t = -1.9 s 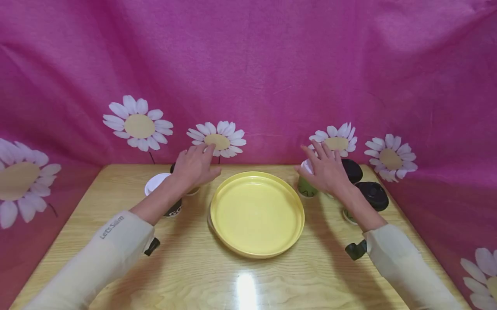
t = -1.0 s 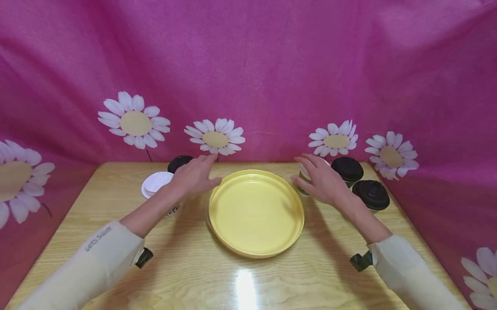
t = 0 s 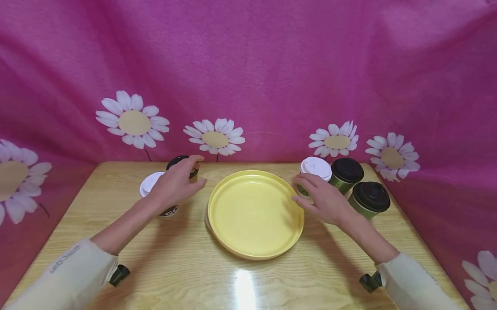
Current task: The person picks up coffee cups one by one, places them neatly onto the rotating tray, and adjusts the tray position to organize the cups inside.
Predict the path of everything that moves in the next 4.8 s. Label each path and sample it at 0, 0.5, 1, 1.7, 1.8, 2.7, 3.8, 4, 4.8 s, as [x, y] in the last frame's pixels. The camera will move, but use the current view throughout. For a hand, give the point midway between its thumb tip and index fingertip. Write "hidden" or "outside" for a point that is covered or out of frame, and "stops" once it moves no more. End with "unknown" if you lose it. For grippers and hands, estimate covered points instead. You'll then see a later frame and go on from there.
left hand: [210, 168] [199, 169] [185, 173] [171, 175] [169, 177] [156, 185] [160, 193] stops
right hand: [294, 190] [290, 202] [287, 214] [287, 227] [287, 229] [288, 237] stops

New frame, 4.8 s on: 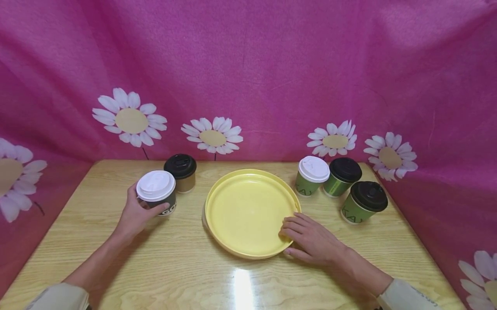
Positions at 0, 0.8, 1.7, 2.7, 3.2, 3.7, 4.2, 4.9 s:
dark coffee cup with white lid: [158, 192] [163, 191] [190, 191] [222, 206] [231, 213] [235, 216] [237, 218] [238, 219]
left hand: [161, 191] [167, 189] [193, 188] [225, 204] [233, 211] [238, 213] [241, 215] [241, 216]

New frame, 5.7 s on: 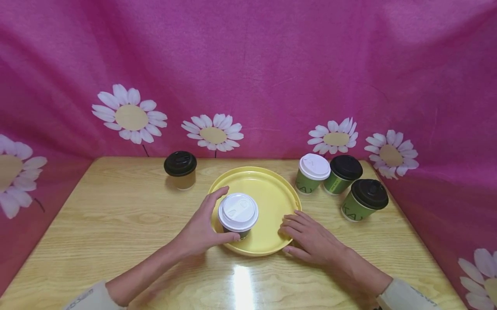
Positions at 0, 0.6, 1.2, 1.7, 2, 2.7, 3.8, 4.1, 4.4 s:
dark coffee cup with white lid: [238, 217] [238, 217] [238, 217] [236, 215] [235, 215] [232, 211] [229, 207] stops
left hand: [238, 209] [247, 214] [250, 218] [248, 216] [246, 215] [241, 213] [237, 207] stops
right hand: [283, 236] [282, 236] [282, 237] [280, 240] [278, 241] [273, 244] [266, 248] stops

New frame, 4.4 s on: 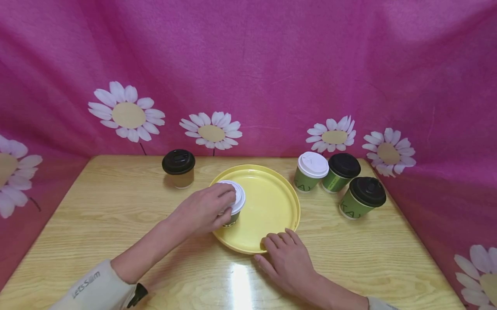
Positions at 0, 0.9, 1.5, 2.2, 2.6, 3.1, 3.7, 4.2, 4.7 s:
left hand: [235, 203] [233, 202] [232, 203] [234, 201] [223, 184] [188, 165] [177, 167] stops
right hand: [263, 247] [267, 242] [282, 238] [281, 239] [280, 239] [278, 239] [277, 240] stops

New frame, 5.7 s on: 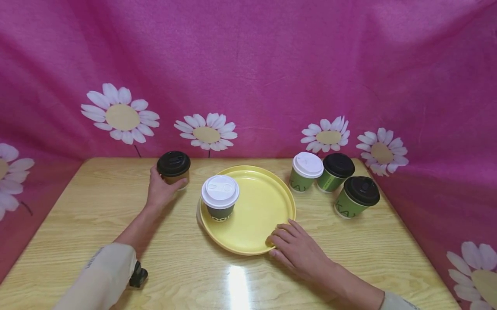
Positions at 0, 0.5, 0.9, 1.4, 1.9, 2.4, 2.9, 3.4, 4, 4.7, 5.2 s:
brown coffee cup with black lid: [175, 170] [173, 171] [171, 174] [172, 184] [173, 198] [195, 213] [218, 220] [231, 223] [238, 224] stops
left hand: [180, 170] [178, 171] [175, 175] [176, 182] [178, 196] [199, 209] [220, 215] [233, 219] [240, 221] stops

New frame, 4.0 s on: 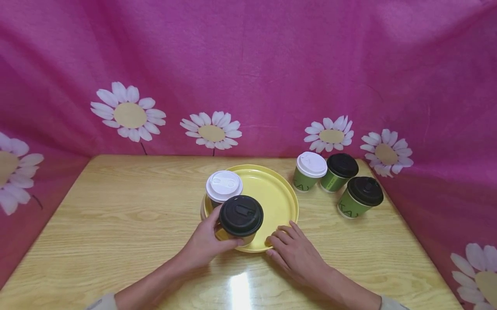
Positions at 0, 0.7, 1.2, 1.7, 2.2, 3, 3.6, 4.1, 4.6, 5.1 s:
left hand: [244, 218] [247, 219] [246, 219] [245, 219] [244, 220] [243, 220] [234, 220] [228, 210] [255, 217] [253, 217]

